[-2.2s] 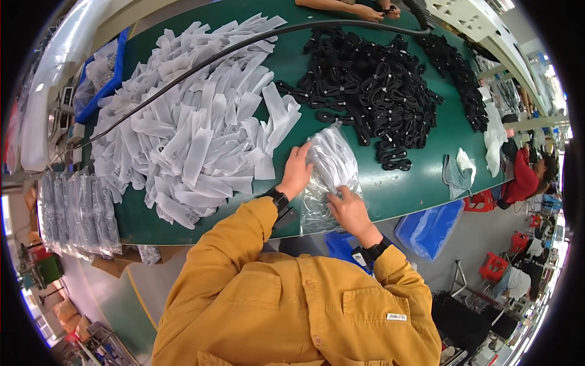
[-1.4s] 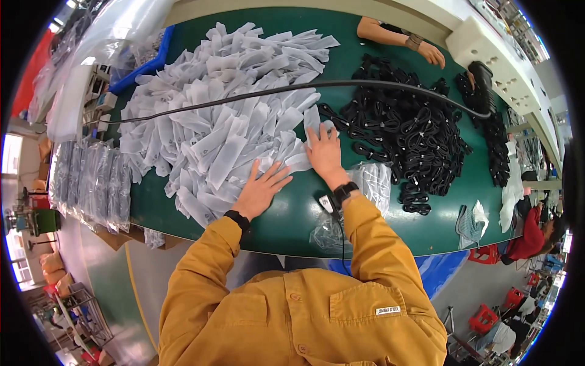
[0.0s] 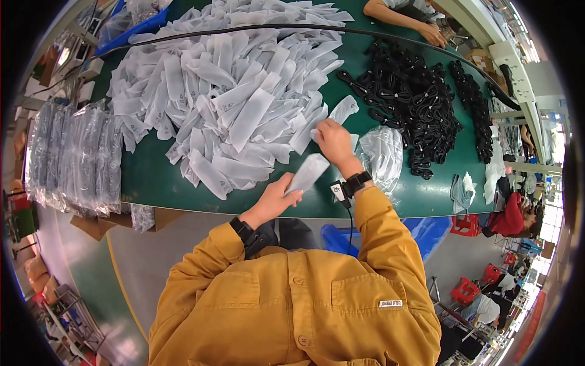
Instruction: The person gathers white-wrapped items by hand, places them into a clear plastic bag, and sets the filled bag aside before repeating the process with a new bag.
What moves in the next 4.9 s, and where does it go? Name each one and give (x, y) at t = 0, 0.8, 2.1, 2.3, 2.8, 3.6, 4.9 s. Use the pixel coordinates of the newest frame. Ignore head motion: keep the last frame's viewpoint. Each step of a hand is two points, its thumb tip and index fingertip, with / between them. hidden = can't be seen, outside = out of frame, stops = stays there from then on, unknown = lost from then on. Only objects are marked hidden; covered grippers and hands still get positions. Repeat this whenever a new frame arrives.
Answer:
bunch of white-wrapped items: (307, 175) (310, 189) (311, 192) (307, 198) (302, 185) (312, 188) (311, 187)
left hand: (302, 191)/(300, 187) (291, 193)/(300, 186) (292, 208)/(303, 190) (290, 207)/(300, 191) (287, 201)/(300, 180) (294, 199)/(308, 174) (295, 201)/(306, 173)
right hand: (316, 129)/(319, 127) (322, 180)/(319, 174) (316, 189)/(319, 183) (313, 190)/(314, 184) (318, 190)/(316, 169) (299, 147)/(294, 135) (325, 187)/(322, 181)

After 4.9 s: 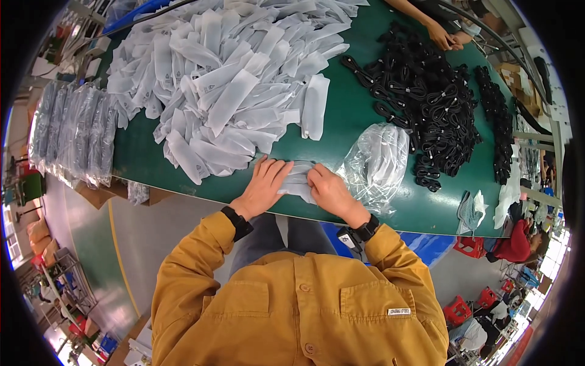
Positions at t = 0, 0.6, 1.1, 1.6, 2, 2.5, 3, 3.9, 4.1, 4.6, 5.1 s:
bunch of white-wrapped items: (298, 181) (301, 184) (299, 189) (303, 188) (302, 186) (302, 181) (288, 173) (277, 164) (283, 165) (349, 234) (354, 207)
left hand: (280, 193)/(294, 165) (277, 190)/(292, 165) (277, 201)/(291, 176) (276, 200)/(297, 179) (277, 200)/(296, 167) (281, 189)/(300, 163) (281, 187)/(292, 158) (267, 149)/(270, 130) (262, 153)/(266, 136) (322, 198)/(326, 196) (331, 200)/(340, 199)
right hand: (314, 184)/(311, 176) (325, 119)/(327, 108) (325, 154)/(326, 144) (324, 115)/(315, 107) (329, 125)/(328, 111) (322, 170)/(317, 157) (293, 191)/(294, 153) (276, 181)/(287, 142) (291, 198)/(318, 150) (341, 254)/(360, 217) (341, 228)/(370, 204)

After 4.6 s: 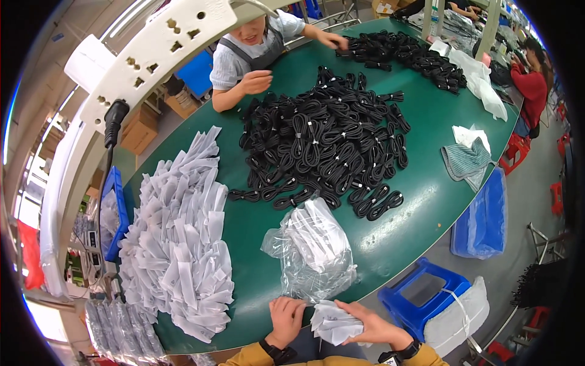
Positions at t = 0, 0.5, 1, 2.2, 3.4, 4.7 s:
clear plastic bag of white-wrapped items: (313, 250) (312, 254) (307, 259) (298, 248) (320, 209) hidden
bunch of white-wrapped items: (335, 323) (330, 295) (321, 288) hidden hidden hidden
left hand: (302, 307)/(302, 303) (290, 311)/(294, 307) (293, 312)/(299, 306) (291, 313)/(293, 307) (246, 329)/(242, 320) (197, 362)/(201, 354)
right hand: (339, 343)/(336, 302) (330, 320)/(346, 280) (312, 301)/(321, 278) (303, 262)/(307, 244) (343, 249)/(337, 248) (237, 294)/(220, 280)

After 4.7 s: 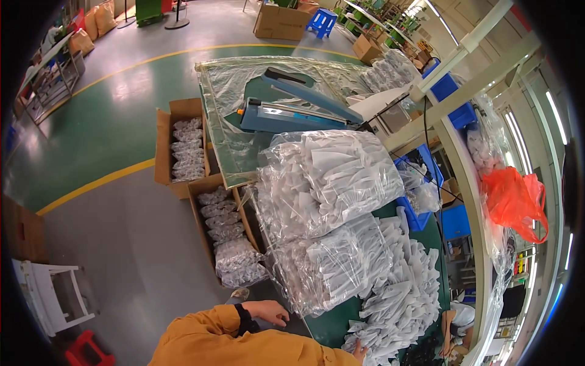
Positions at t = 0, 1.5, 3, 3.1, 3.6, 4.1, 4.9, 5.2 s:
bunch of white-wrapped items: hidden hidden (360, 360) (356, 359) (339, 328) (333, 333) (322, 346) (327, 342)
left hand: (284, 326)/(287, 320) (312, 365)/(318, 356) outside/(360, 363) (349, 364)/(356, 359) (331, 331)/(333, 328) (331, 331)/(332, 326) (327, 334)/(334, 326) (324, 328)/(329, 325)
right hand: (348, 344)/(362, 334) (358, 352)/(362, 349) (375, 353)/(373, 354) (368, 352)/(366, 354) (339, 337)/(349, 324) (332, 339)/(344, 329) (328, 339)/(339, 331) (335, 340)/(339, 332)

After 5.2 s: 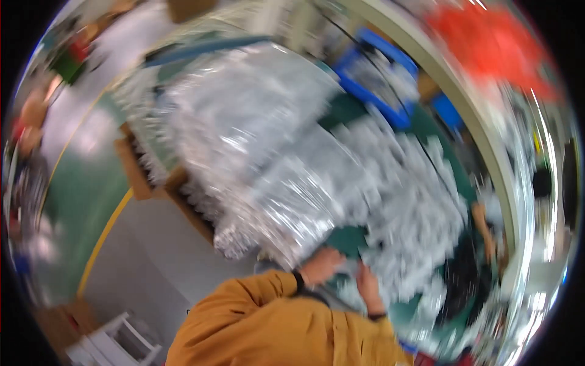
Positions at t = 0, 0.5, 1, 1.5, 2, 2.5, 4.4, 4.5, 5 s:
bunch of white-wrapped items: (347, 279) (339, 255) (357, 306) (372, 307) (377, 305) (379, 306) (381, 311) stops
left hand: (337, 266)/(341, 261) (322, 257)/(330, 247) (339, 306)/(352, 297) (358, 305)/(374, 303) (360, 304)/(374, 300) (364, 306)/(378, 301) (364, 313)/(386, 302) (365, 313)/(389, 300) (369, 315)/(390, 305)
right hand: (356, 274)/(358, 264) (386, 297)/(390, 291) (387, 277)/(391, 276) (383, 301)/(385, 303) (395, 303)/(398, 302) (389, 303)/(390, 303) (415, 280)/(419, 276) (416, 270)/(420, 266) (400, 306)/(401, 305)

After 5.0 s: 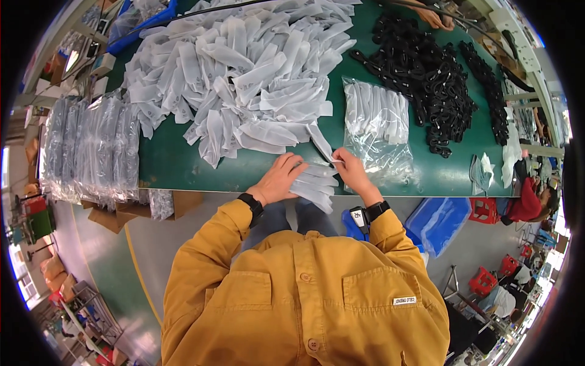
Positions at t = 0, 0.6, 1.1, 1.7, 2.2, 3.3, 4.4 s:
clear plastic bag of white-wrapped items: (378, 130) (378, 130) (370, 133) (377, 134) (372, 128) (374, 118) (378, 118)
bunch of white-wrapped items: (314, 184) (318, 179) (319, 173) (315, 174) (315, 175) (314, 175) (313, 168)
right hand: (335, 159)/(335, 156) (342, 167)/(339, 165) (381, 174)/(377, 171) (354, 147)/(353, 136) (348, 125)/(350, 122) (353, 129)/(357, 113) (319, 204)/(318, 181)

